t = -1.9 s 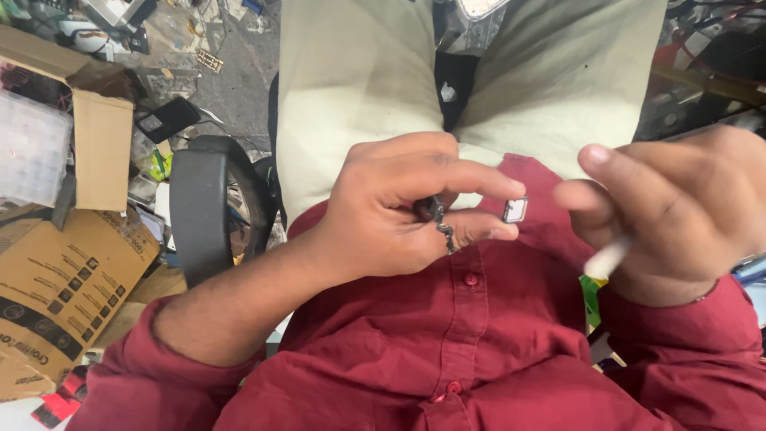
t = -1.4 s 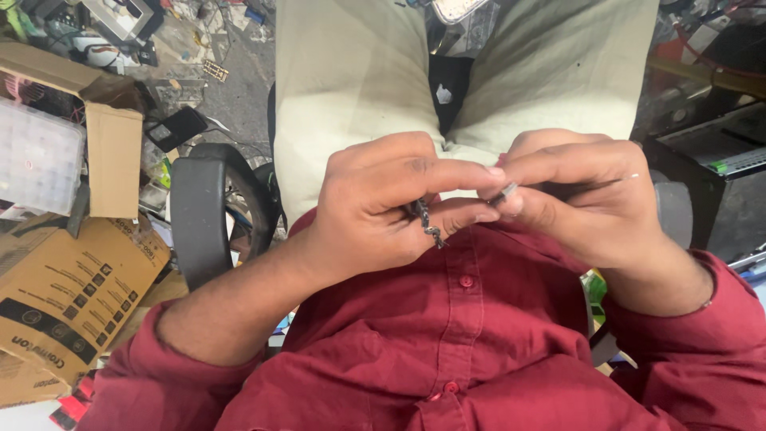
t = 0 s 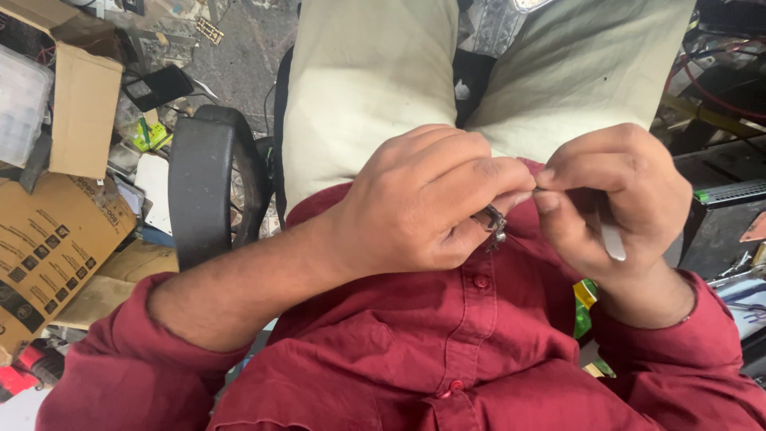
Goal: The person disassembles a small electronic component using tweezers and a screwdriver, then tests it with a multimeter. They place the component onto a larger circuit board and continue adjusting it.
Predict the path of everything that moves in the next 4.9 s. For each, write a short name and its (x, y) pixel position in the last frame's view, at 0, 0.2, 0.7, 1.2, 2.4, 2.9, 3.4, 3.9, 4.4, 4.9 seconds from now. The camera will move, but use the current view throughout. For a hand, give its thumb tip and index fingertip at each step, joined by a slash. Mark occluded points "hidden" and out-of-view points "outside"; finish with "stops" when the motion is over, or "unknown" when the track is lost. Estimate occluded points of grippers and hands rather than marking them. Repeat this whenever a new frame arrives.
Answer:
small square metal component: (535, 190) (553, 181) (547, 178) (535, 161) (508, 170) (504, 174) (520, 156) (534, 159) (536, 170) (547, 198)
metal tweezers: (607, 227) (632, 206) (631, 185) (638, 187) (593, 209) (577, 151) (621, 153) (625, 184) (630, 201) (624, 249)
black and silver phone bracket: (494, 225) (481, 217) (482, 213) (457, 164) (490, 205) (478, 201) (434, 140) (442, 138) (457, 170) (456, 228)
left hand: (497, 194)/(524, 178) (531, 200)/(524, 175) (528, 194)/(526, 173) (513, 170)/(503, 164) (491, 178)/(495, 158) (507, 177)/(489, 167) (490, 126)/(459, 149) (513, 167)/(517, 153) (531, 181)/(514, 164) (523, 204)/(538, 185)
right hand: (540, 177)/(559, 172) (554, 174)/(568, 168) (552, 179)/(559, 166) (557, 172)/(549, 158) (512, 171)/(524, 164) (515, 174)/(510, 173) (535, 163)/(535, 161) (545, 155)/(556, 142) (540, 172)/(553, 157) (554, 171)/(574, 185)

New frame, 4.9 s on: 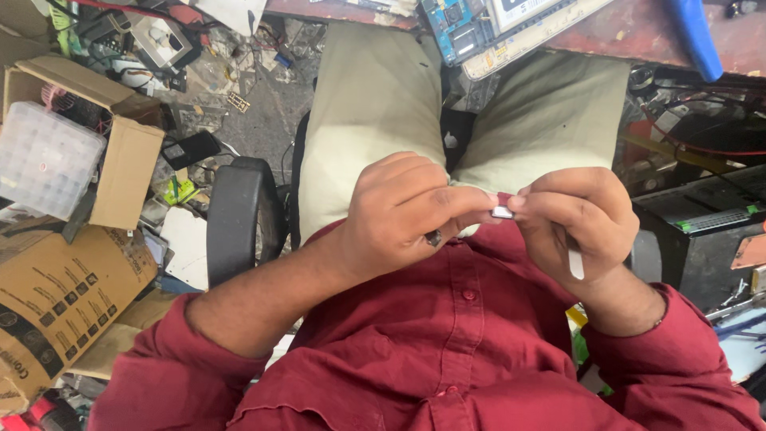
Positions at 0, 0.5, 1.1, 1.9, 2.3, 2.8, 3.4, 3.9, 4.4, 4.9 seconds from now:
small square metal component: (503, 212) (490, 199) (614, 44) outside stops
metal tweezers: (573, 254) (562, 241) (644, 95) (742, 102) (712, 3) outside stops
black and silver phone bracket: (433, 237) (440, 225) (426, 144) outside outside outside outside stops
left hand: (484, 217)/(487, 198) (466, 206)/(475, 190) (439, 154)/(429, 67) outside outside outside outside outside (229, 105)/(186, 69) outside
right hand: (511, 194)/(524, 202) (502, 194)/(507, 185) (617, 53)/(627, 40) (689, 69)/(751, 50) outside outside outside (113, 89)/(135, 44) (91, 121)/(89, 94) (261, 127)/(274, 119)

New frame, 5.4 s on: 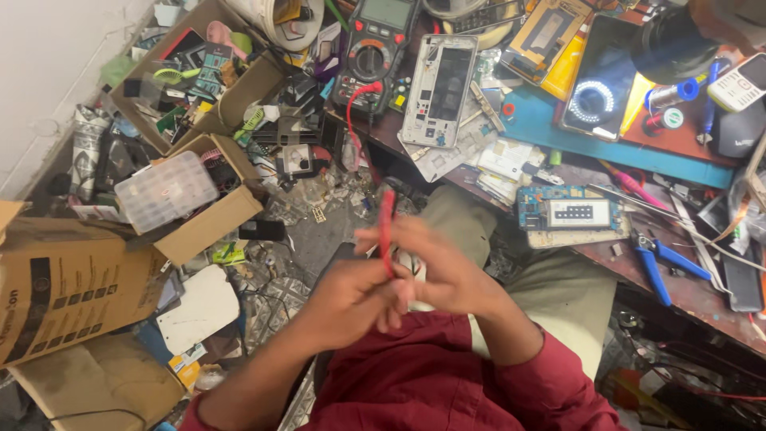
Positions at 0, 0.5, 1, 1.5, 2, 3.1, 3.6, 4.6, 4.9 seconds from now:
red multimeter probe with lead: (395, 269) (482, 328) (514, 303) (503, 291) (503, 287) hidden (619, 327) (567, 260) (581, 264)
black multimeter probe with lead: hidden (505, 321) (538, 294) (523, 289) (518, 288) hidden (554, 280) hidden hidden
left hand: (394, 282)/(401, 287) (334, 125)/(316, 147) (393, 63)/(359, 28) (391, 67)/(356, 22) (490, 265)/(526, 231) unknown
right hand: (385, 293)/(377, 251) (458, 303)/(443, 304) (458, 330)/(467, 337) (445, 329)/(452, 336) (447, 342)/(461, 352) unknown

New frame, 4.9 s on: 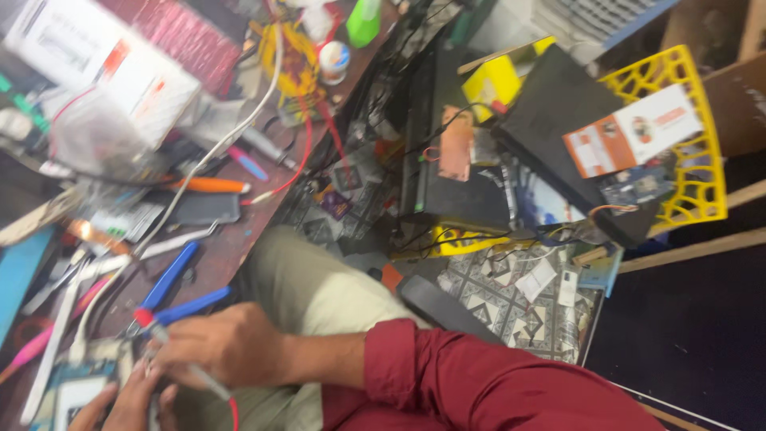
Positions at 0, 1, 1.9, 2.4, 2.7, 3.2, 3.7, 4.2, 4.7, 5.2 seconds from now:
small square metal component: (150, 353) (161, 347) (166, 342) (171, 340) (172, 339) (173, 332) stops
red multimeter probe with lead: (186, 359) (244, 302) (245, 302) (245, 300) (245, 301) (269, 304) (295, 317) (292, 318) (297, 296) (294, 274)
black multimeter probe with lead: hidden outside (204, 430) (205, 429) (207, 430) (207, 430) (207, 427) (209, 425) (223, 396) (217, 378)
left hand: (156, 352)/(145, 328) (184, 380)/(165, 363) (184, 374)/(166, 360) (185, 374)/(167, 361) (187, 375)/(169, 361) (185, 375)/(169, 363) (186, 374)/(169, 362) (188, 372)/(171, 360) (194, 364)/(185, 347) (192, 355)/(185, 337)
right hand: (166, 372)/(159, 358) (182, 337)/(202, 332) (184, 336)/(200, 329) (184, 336)/(199, 330) (183, 338)/(199, 330) (210, 327)/(196, 305) (217, 331)/(214, 326) (211, 334)/(209, 330) (221, 315)/(220, 308) (230, 293)/(232, 287)

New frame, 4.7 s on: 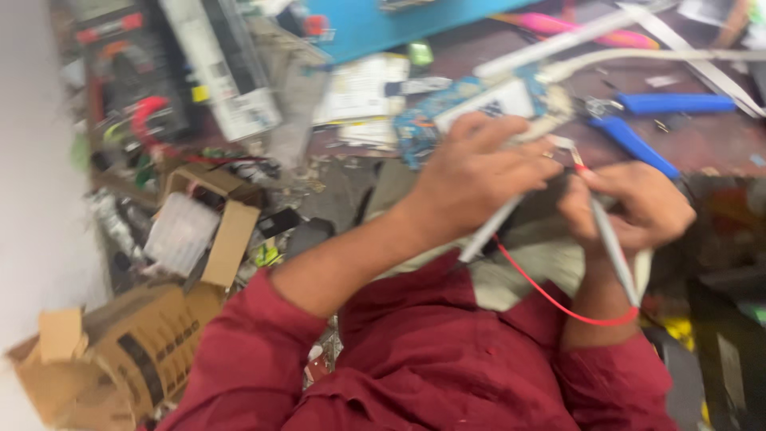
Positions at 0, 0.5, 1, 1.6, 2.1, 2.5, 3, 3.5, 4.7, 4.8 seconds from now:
red multimeter probe with lead: (608, 237) (626, 219) (602, 231) (523, 273) (418, 271) (395, 301) (366, 313) stops
black multimeter probe with lead: (497, 221) (513, 208) (491, 219) (473, 340) (434, 301) (415, 328) (342, 296) stops
left hand: (531, 184)/(550, 167) (542, 177)/(558, 160) (534, 190)/(553, 170) (524, 308)/(532, 257) (405, 316)/(393, 302) (395, 337)/(386, 318) (408, 156)/(417, 116) (398, 168)/(399, 156) (398, 174)/(407, 155) (398, 172)/(410, 151)
right hand: (576, 176)/(589, 172) (594, 167)/(604, 166) (578, 182)/(591, 179) (487, 260)/(484, 250) (512, 203)/(517, 189) (566, 156)/(576, 147) (466, 183)/(469, 171) (451, 162)/(445, 149) (446, 179)/(452, 167) (445, 180)/(451, 168)

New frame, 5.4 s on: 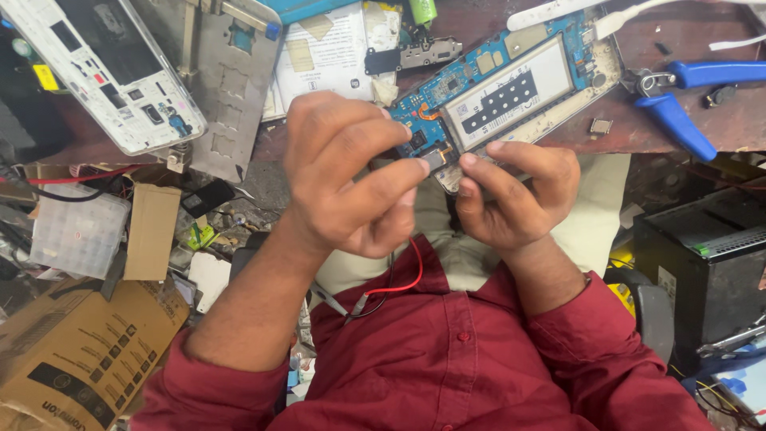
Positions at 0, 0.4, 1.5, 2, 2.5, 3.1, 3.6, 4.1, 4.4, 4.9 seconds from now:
small square metal component: (601, 126) (601, 126) (601, 126) (601, 126) (601, 126) (593, 126) (597, 144) (433, 157) stops
left hand: (415, 191)/(416, 163) (419, 170)/(410, 151) (421, 180)/(413, 159) (422, 178)/(409, 157) (424, 176)/(406, 170) (441, 145)/(423, 138) (430, 138)/(418, 134) (429, 141)/(414, 135) (428, 142)/(415, 136) (423, 142)/(413, 139)
right hand: (460, 175)/(466, 159) (464, 172)/(469, 158) (460, 175)/(465, 158) (457, 176)/(461, 158) (579, 151)/(583, 147) (587, 138)/(608, 126) (589, 152)/(608, 152) (451, 168)/(453, 151) (445, 165)/(447, 151) (441, 164)/(444, 151)

